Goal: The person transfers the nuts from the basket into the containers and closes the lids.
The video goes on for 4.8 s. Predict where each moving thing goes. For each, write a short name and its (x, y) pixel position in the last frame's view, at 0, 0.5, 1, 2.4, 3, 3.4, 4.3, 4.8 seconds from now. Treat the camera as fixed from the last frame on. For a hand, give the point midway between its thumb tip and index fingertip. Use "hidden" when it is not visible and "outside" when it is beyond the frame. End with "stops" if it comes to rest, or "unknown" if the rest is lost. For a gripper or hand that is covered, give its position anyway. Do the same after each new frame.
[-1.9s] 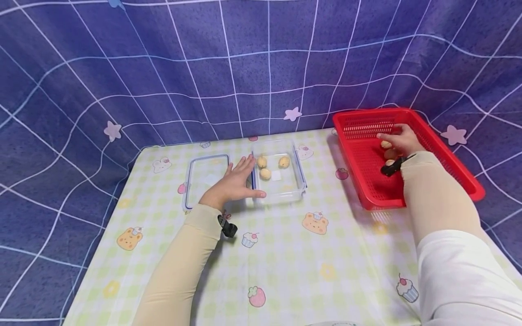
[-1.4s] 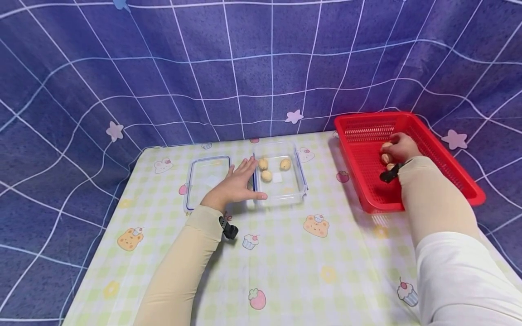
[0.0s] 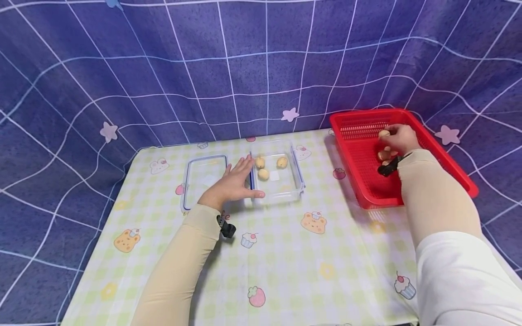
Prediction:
light brown walnut: (383, 134) (377, 131) (367, 126) (342, 118) (330, 115) (320, 116) (298, 120) (288, 122)
right hand: (376, 133) (369, 130) (360, 126) (334, 117) (322, 115) (312, 116) (291, 121) (281, 122)

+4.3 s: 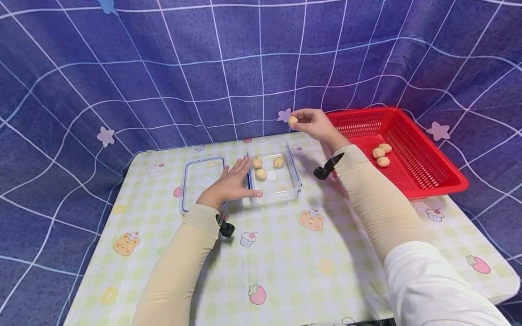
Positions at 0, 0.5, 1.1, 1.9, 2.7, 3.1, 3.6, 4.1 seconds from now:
light brown walnut: (293, 120) (283, 122) (278, 128) (281, 142) (283, 155) (283, 157) (283, 157) (279, 179)
right hand: (286, 121) (276, 123) (272, 128) (274, 142) (277, 154) stops

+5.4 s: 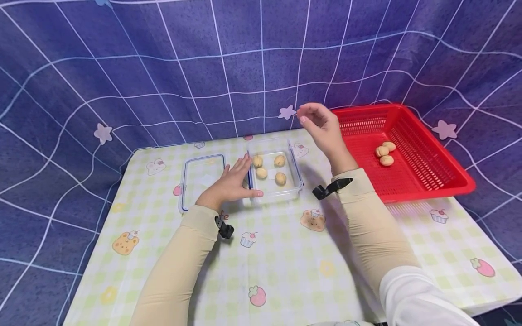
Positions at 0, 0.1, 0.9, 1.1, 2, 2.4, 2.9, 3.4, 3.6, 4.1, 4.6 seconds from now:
right hand: (296, 114) (301, 109) (343, 84) (358, 82) (384, 95) (387, 104) (386, 113) (385, 120) (383, 124) (382, 136) (380, 142)

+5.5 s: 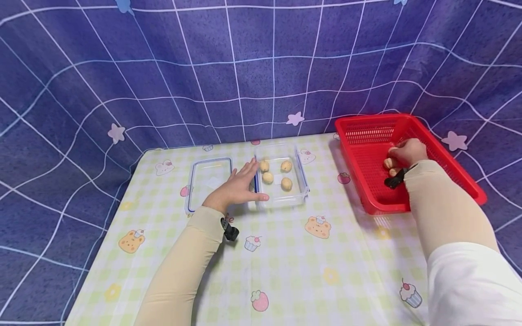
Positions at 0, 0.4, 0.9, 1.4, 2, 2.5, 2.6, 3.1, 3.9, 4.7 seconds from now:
light brown walnut: (394, 151) (393, 144) (392, 137) (387, 132) (371, 123) (356, 121) (353, 120) (338, 122) (314, 126) (296, 136)
right hand: (387, 151) (387, 143) (384, 135) (378, 130) (363, 122) (348, 119) (345, 118) (330, 120) (306, 125) (288, 135)

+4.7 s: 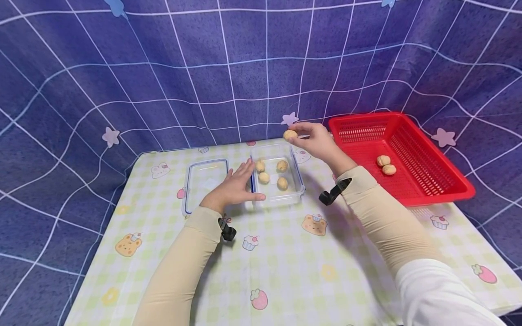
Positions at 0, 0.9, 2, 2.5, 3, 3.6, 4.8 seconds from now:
light brown walnut: (290, 136) (281, 146) (274, 160) (273, 167) (274, 169) (268, 182) (268, 182)
right hand: (283, 134) (275, 144) (267, 159) (267, 165) (268, 167) (268, 167) (319, 116)

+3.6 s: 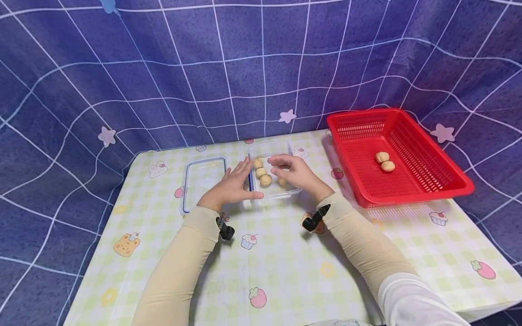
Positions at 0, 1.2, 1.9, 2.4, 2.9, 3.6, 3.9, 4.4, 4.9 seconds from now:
right hand: (265, 165) (316, 113) (354, 108) (364, 119) (372, 128) (374, 145) (375, 150) (376, 160) (375, 156)

